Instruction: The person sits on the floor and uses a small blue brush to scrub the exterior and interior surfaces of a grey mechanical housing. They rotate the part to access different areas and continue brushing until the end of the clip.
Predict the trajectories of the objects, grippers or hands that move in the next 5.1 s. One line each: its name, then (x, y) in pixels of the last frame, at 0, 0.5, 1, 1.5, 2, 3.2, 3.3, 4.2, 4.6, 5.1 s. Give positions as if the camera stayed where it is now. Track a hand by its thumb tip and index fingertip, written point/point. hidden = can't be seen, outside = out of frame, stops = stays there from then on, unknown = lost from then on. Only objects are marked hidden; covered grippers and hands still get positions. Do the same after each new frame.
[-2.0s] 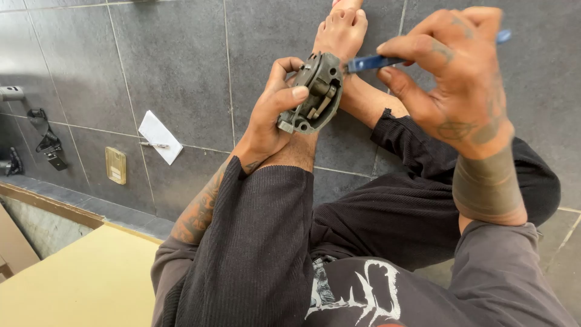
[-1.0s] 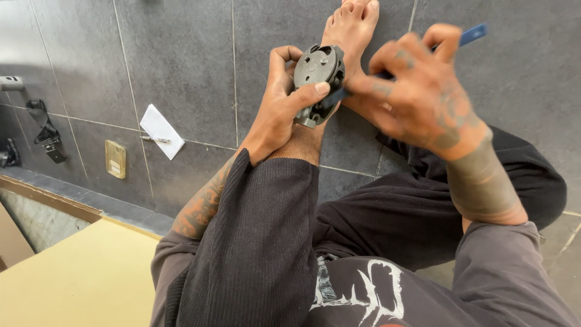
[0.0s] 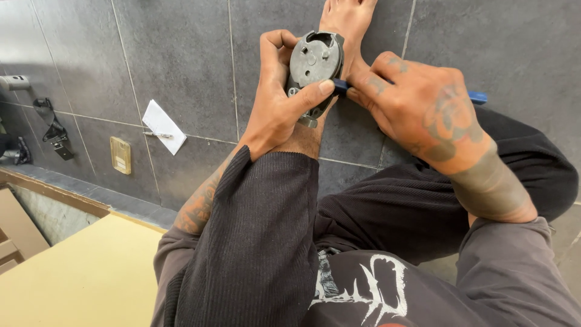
small blue brush: (404, 92) (420, 91) (404, 50) (409, 45) (421, 27) (383, 82) (361, 90) (373, 106) (394, 80) (438, 37)
left hand: (329, 85)/(299, 49) (334, 84)/(301, 52) (329, 83)/(306, 59) (318, 77)/(305, 49) (317, 80)/(308, 55) (294, 51)/(299, 52) (290, 48)/(299, 50) (292, 54)/(297, 51) (302, 60)/(302, 52) (292, 52)/(294, 53)
right hand: (350, 84)/(347, 63) (353, 89)/(354, 59) (362, 57)/(365, 63) (370, 51)/(376, 52) (383, 30)/(391, 29) (345, 83)/(343, 68) (333, 92)/(331, 77) (339, 105)/(339, 96) (344, 81)/(340, 76) (365, 36)/(369, 35)

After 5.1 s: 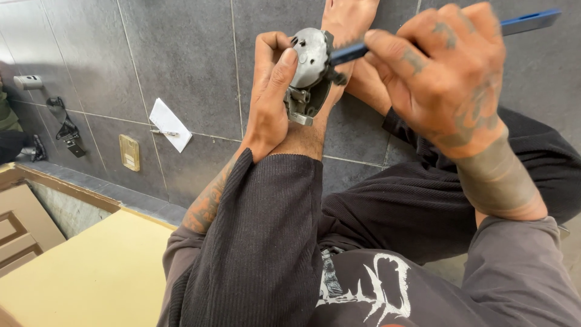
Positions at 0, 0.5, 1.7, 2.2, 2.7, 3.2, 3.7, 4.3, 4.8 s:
grey metal mechanical housing: (310, 74) (319, 84) (303, 70) (304, 74) (306, 81) (314, 97) (319, 101) (320, 99) (317, 104)
small blue brush: (440, 36) (431, 42) (419, 61) (422, 16) (428, 39) outside (406, 37) (406, 37) (414, 41)
left hand: (289, 54)/(292, 54) (304, 64)/(294, 72) (284, 51)/(289, 48) (285, 56)/(287, 60) (290, 59)/(299, 48) (300, 75)/(308, 55) (313, 72)/(322, 67) (314, 71)/(322, 69) (315, 77)/(322, 70)
right hand: (365, 36)/(369, 35) (369, 50)/(374, 38) (349, 76)/(360, 65) (370, 20)/(384, 30) (366, 44)/(379, 30) (386, 9)/(401, 6) (348, 69)/(362, 64) (355, 60)/(366, 59) (353, 66)/(358, 60)

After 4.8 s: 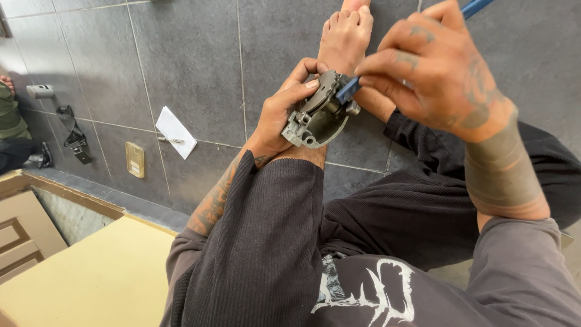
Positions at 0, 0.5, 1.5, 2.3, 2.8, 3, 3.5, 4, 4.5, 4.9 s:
grey metal mechanical housing: (320, 109) (320, 112) (317, 101) (328, 87) (349, 108) (347, 102) (334, 104) (332, 102) (341, 101) (357, 102)
small blue brush: (411, 50) (421, 43) (427, 34) (449, 29) (396, 74) (410, 49) (390, 49) (368, 68) (383, 69) (403, 62)
left hand: (317, 83)/(324, 77) (316, 83)/(325, 76) (309, 77)/(319, 69) (330, 116)/(321, 44) (353, 145)/(346, 62) (344, 139)/(335, 56) (328, 140)/(310, 89) (332, 142)/(310, 91) (340, 141)/(341, 101) (358, 133)/(346, 117)
right hand: (354, 73)/(358, 68) (370, 57)/(375, 57) (374, 42)/(387, 44) (398, 28)/(406, 31) (377, 72)/(372, 63) (400, 48)/(397, 42) (388, 56)/(381, 52) (366, 77)/(348, 65) (374, 70)/(364, 65) (385, 68)/(380, 60)

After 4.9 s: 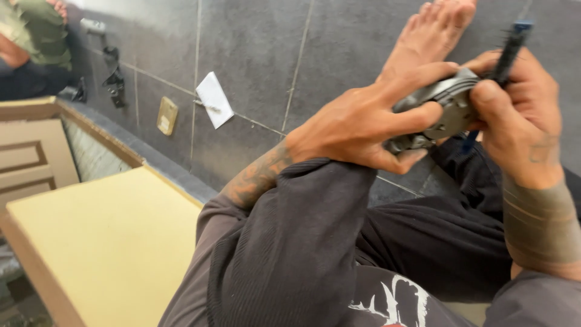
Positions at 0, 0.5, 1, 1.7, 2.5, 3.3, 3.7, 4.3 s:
grey metal mechanical housing: (436, 111) (443, 103) (436, 106) (436, 98) (407, 97) (416, 99) (413, 103) (410, 107)
small blue brush: (498, 82) (499, 80) (494, 75) (465, 95) (472, 104) (473, 110) (482, 118) (480, 129)
left hand: (426, 142)/(424, 123) (437, 153)/(445, 119) (438, 135)/(441, 116) (448, 131)/(454, 56) (404, 129)/(411, 57) (404, 133)/(424, 64) (397, 133)/(421, 67) (395, 138)/(421, 68)
right hand: (479, 83)/(470, 74) (489, 82)/(470, 68) (483, 75)/(469, 69) (490, 57)/(462, 75) (422, 132)/(452, 58) (412, 147)/(470, 65) (425, 147)/(465, 71) (420, 154)/(461, 75)

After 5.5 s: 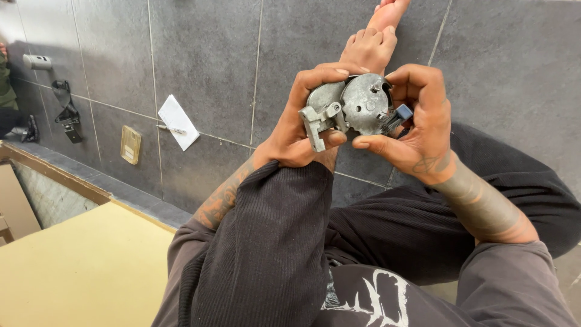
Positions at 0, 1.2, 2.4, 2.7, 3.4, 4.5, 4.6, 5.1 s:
grey metal mechanical housing: (348, 107) (357, 111) (361, 110) (361, 107) (358, 112) stops
small blue brush: (399, 117) (418, 122) (424, 122) (423, 121) (424, 120) (413, 121) stops
left hand: (338, 137)/(342, 78) (351, 147)/(353, 84) (359, 144)/(356, 82) (365, 146)/(354, 81) (348, 139)/(356, 81) (359, 142)/(360, 87) (356, 139)/(354, 82) (364, 142)/(360, 86)
right hand: (355, 146)/(395, 80) (360, 152)/(394, 73) (366, 144)/(394, 70) (366, 138)/(391, 65) (373, 156)/(382, 74) (374, 151)/(371, 84) (370, 147)/(369, 77) (365, 147)/(378, 75)

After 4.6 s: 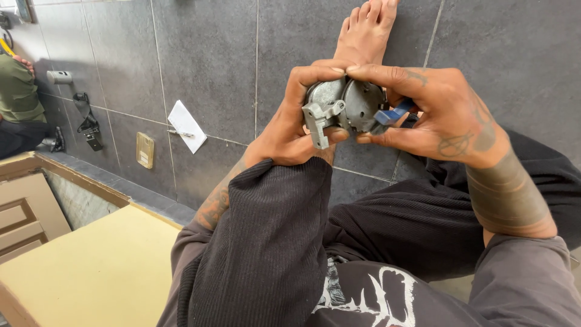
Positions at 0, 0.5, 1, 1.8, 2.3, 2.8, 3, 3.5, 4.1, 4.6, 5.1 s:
grey metal mechanical housing: (343, 109) (347, 107) (323, 83) (309, 103) (309, 119) (288, 141) (255, 159) (163, 243) (231, 269) (282, 230) (285, 213)
small blue brush: (399, 111) (401, 111) (413, 79) (383, 97) (418, 57) (354, 157) (337, 195) (268, 273) (290, 321) (263, 300) (276, 258)
left hand: (342, 134)/(336, 77) (351, 137)/(341, 81) (320, 109)/(307, 54) (318, 127)/(302, 67) (299, 134)/(311, 90) (266, 147)/(299, 109) (234, 175)/(268, 124) (154, 269)/(153, 213) (213, 280)/(243, 245) (279, 218)/(300, 217) (283, 206)/(302, 210)
right hand: (361, 142)/(355, 71) (357, 142)/(364, 69) (409, 88)/(417, 72) (384, 96)/(375, 91) (388, 72)/(402, 71) (325, 180)/(335, 157) (316, 214)/(318, 188) (247, 301)/(251, 271) (264, 326)/(280, 315) (253, 300)/(266, 296) (268, 258)/(277, 255)

